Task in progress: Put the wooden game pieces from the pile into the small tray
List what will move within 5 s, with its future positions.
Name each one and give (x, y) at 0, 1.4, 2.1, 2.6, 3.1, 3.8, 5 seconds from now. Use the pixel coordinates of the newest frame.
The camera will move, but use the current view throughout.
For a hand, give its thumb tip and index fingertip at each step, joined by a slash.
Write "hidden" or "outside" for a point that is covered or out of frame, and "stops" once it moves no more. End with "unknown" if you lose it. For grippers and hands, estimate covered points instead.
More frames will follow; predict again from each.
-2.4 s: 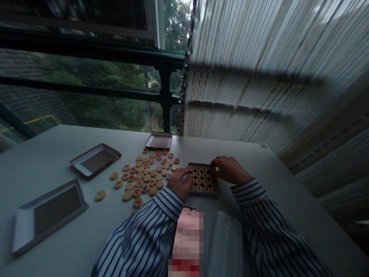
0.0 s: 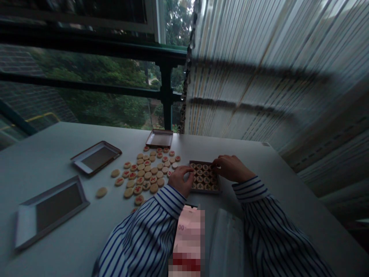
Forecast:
left hand: (192, 174)/(194, 171) (191, 173)/(193, 170) (176, 170)/(177, 164) (134, 177)/(135, 173) (155, 175)/(157, 169) (164, 202)/(166, 191) (166, 196)/(167, 190)
right hand: (215, 168)/(213, 167) (215, 166)/(215, 164) (223, 177)/(218, 172) (220, 182)/(216, 178) (218, 177)/(215, 174) (189, 195)/(186, 195) (188, 199)/(185, 198)

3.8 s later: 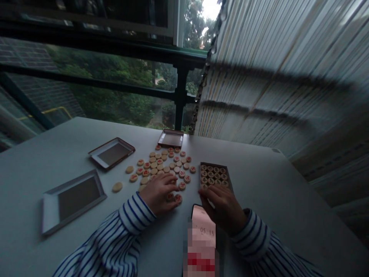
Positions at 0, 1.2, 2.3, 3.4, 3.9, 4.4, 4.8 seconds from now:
round wooden piece with red character: (178, 199) (181, 193) (210, 180) (219, 188) (222, 190) (222, 189) (226, 190)
left hand: (178, 201)/(179, 191) (180, 196)/(181, 189) (211, 185)/(210, 177) (222, 193)/(217, 189) (223, 190)/(221, 191) (222, 189)/(218, 188) (215, 191)/(215, 187)
right hand: (203, 196)/(200, 196) (202, 200)/(199, 198) (231, 187)/(227, 184) (225, 194)/(222, 189) (224, 194)/(224, 191) (225, 199)/(222, 190) (229, 195)/(228, 188)

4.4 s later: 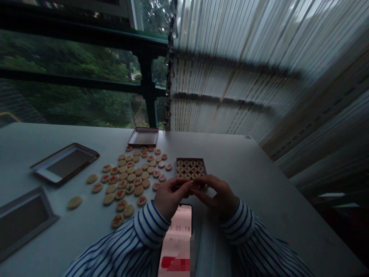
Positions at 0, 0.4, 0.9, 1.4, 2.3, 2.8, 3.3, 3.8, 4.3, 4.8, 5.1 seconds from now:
round wooden piece with red character: (194, 183) (199, 183) (205, 181) stops
left hand: (193, 183)/(192, 183) (188, 186)/(189, 181) (182, 187)/(184, 184) (180, 186)/(183, 185) (181, 186)/(183, 185) (180, 186)/(182, 186) (180, 186)/(182, 185) (181, 186)/(183, 184) (179, 184)/(180, 180) (157, 168)/(157, 164) (156, 163)/(155, 158)
right hand: (197, 192)/(194, 183) (201, 188)/(200, 180) (207, 182)/(205, 176) (205, 183)/(203, 177) (205, 183)/(203, 176) (205, 184)/(203, 179) (205, 184)/(203, 179) (205, 183)/(203, 178) (206, 183)/(205, 175) (215, 172)/(212, 169) (215, 172)/(212, 169)

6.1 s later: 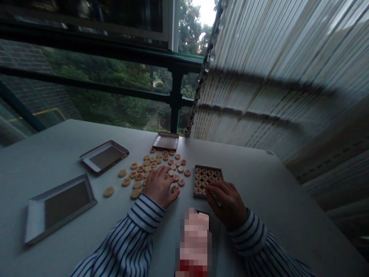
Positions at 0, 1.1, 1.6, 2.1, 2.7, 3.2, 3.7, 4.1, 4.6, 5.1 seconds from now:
round wooden piece with red character: (175, 189) (181, 183) (193, 187) (205, 192) (206, 192) (205, 192) (206, 191) (207, 191) (214, 189) (214, 191)
left hand: (177, 188)/(176, 181) (181, 187)/(180, 181) (192, 190)/(193, 184) (205, 199)/(204, 191) (207, 199)/(204, 195) (206, 192)/(203, 193) (206, 192)/(205, 191) (206, 193)/(204, 192) (197, 188)/(196, 186) (197, 191)/(198, 188)
right hand: (209, 193)/(205, 189) (209, 194)/(205, 191) (213, 193)/(208, 188) (212, 197)/(210, 192) (211, 198)/(208, 194) (209, 201)/(207, 192) (208, 201)/(207, 191) (208, 200)/(207, 192) (217, 194)/(215, 186) (216, 193)/(215, 187)

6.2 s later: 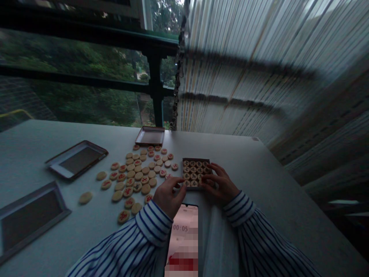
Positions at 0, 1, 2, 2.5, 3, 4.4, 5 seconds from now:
round wooden piece with red character: (168, 177) (168, 177) (168, 177) (168, 177) (168, 178) (174, 177) (182, 182)
left hand: (185, 186)/(185, 182) (185, 186)/(185, 183) (180, 181)/(180, 177) (161, 168)/(158, 164) (168, 179)/(168, 171) (177, 180)/(176, 174) (185, 185)/(184, 178)
right hand: (204, 184)/(202, 178) (204, 185)/(203, 179) (212, 176)/(209, 172) (214, 174)/(211, 170) (201, 185)/(197, 179) stops

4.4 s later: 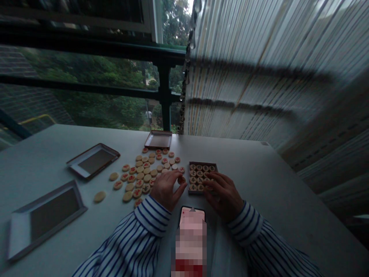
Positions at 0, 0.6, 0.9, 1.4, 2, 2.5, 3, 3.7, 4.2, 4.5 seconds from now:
round wooden piece with red character: (181, 180) (189, 185) (192, 188) (197, 190) (200, 189) (201, 189) (200, 187) (200, 187) (202, 187) (205, 186)
left hand: (184, 183)/(184, 177) (191, 189)/(191, 182) (196, 192)/(194, 183) (200, 197)/(198, 187) (202, 198)/(200, 190) (201, 198)/(200, 190) (198, 190)/(198, 187) (199, 191)/(199, 187) (194, 187)/(195, 184) (189, 186)/(190, 182)
right hand: (207, 190)/(203, 183) (208, 190)/(204, 183) (208, 190)/(203, 183) (206, 191)/(203, 187) (205, 194)/(203, 189) (206, 194)/(203, 191) (205, 195)/(202, 189) (203, 196)/(201, 188) (204, 192)/(204, 186) (205, 187)/(205, 182)

